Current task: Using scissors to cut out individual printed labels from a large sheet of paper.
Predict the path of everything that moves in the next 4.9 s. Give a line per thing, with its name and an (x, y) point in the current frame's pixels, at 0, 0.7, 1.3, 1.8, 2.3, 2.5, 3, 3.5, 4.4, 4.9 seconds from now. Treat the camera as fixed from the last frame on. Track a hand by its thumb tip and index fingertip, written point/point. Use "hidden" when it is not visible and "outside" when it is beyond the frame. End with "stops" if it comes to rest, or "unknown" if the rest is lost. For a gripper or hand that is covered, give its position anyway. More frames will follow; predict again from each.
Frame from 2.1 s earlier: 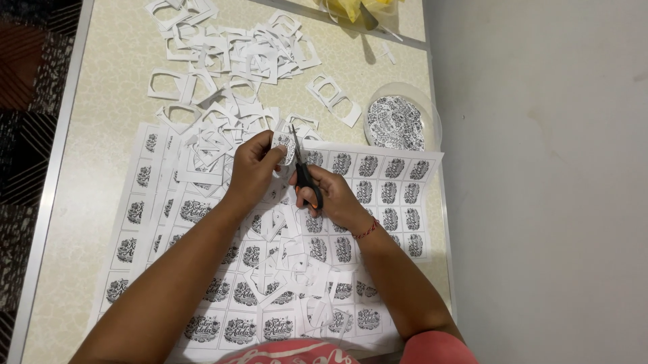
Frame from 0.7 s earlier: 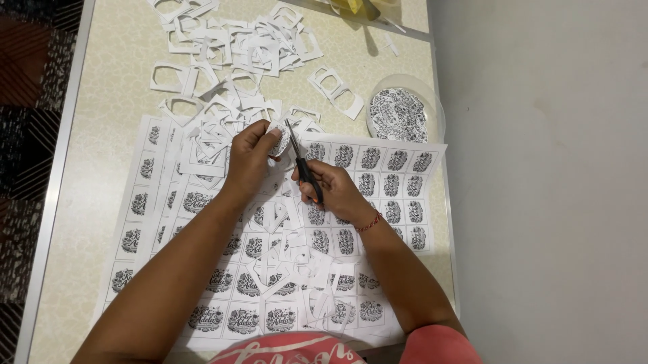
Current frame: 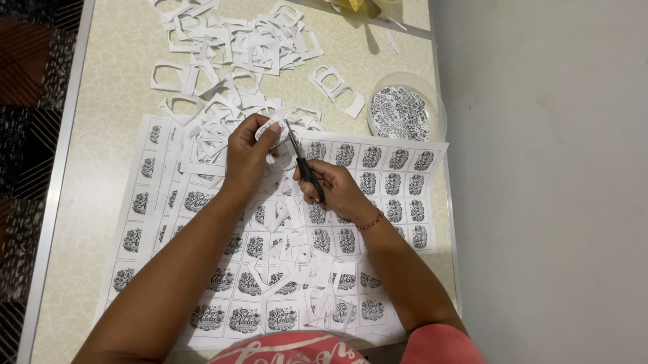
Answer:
black and orange scissors: (302, 162) (302, 163) (367, 131) (361, 156) (320, 148) (316, 154) (319, 160) (307, 167) stops
small printed paper label: (271, 131) (268, 130) (281, 128) (283, 158) (281, 133) (277, 136) (263, 132) (262, 129) (273, 138) (276, 142)
left hand: (277, 126)/(278, 133) (274, 125)/(276, 130) (284, 129)/(287, 130) (290, 166)/(291, 158) (285, 133)/(288, 135) (281, 131)/(284, 139) (265, 125)/(269, 136) (262, 124)/(268, 132) (277, 133)/(281, 143) (280, 136)/(284, 148)
right hand: (299, 186)/(296, 179) (299, 185)/(295, 179) (347, 156)/(344, 137) (341, 178)/(343, 165) (304, 173)/(303, 153) (301, 183)/(300, 164) (337, 178)/(307, 183) (320, 184)/(301, 190) (315, 181)/(296, 185) (314, 179)/(297, 183)

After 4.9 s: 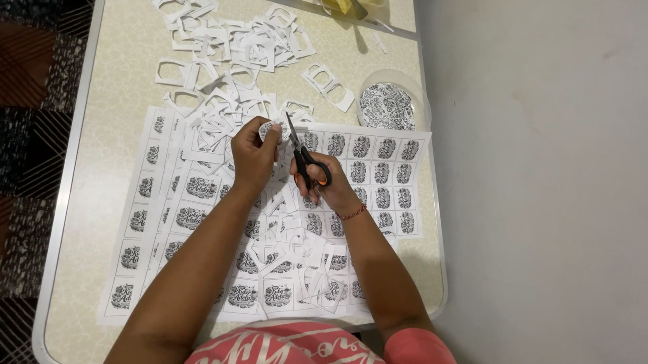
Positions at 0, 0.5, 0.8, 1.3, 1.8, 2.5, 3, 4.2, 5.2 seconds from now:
small printed paper label: (272, 132) (273, 131) (271, 130) (270, 128) (270, 128) (266, 122) (264, 119) (261, 117) (266, 126)
left hand: (276, 127)/(279, 138) (275, 126)/(279, 134) (276, 123)/(280, 133) (274, 123)/(278, 131) (274, 122)/(278, 130) (268, 120)/(272, 129) (265, 116)/(267, 127) (262, 112)/(262, 126) (273, 124)/(272, 134)

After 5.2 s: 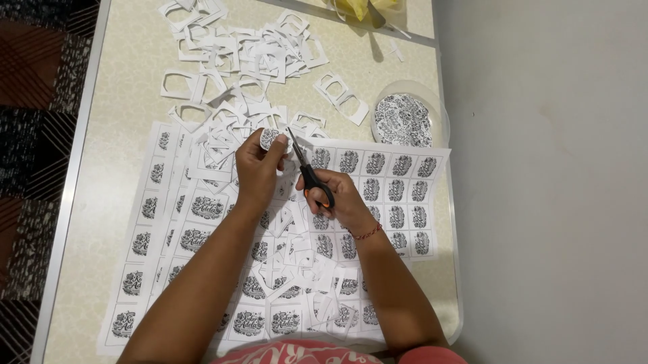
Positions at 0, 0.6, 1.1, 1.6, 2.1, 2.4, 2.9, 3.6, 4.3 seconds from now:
black and orange scissors: (306, 168) (306, 171) (307, 169) (307, 169) (311, 169) (328, 162) (318, 159) (355, 147) (355, 152)
small printed paper label: (275, 141) (277, 144) (280, 146) (276, 141) (273, 139) (286, 146) (302, 154) hidden hidden
left hand: (282, 139)/(282, 150) (283, 140)/(285, 152) (285, 142)/(287, 152) (280, 141)/(283, 150) (278, 139)/(280, 150) (280, 140)/(287, 161) (298, 151)/(311, 159) (304, 152)/(307, 146) (287, 141)/(294, 139)
right hand: (309, 190)/(299, 187) (309, 193)/(301, 190) (310, 192)/(303, 191) (309, 192)/(302, 189) (313, 192)/(303, 185) (320, 190)/(314, 166) (313, 188)/(308, 167) (343, 159)/(339, 148) (357, 159)/(334, 160)

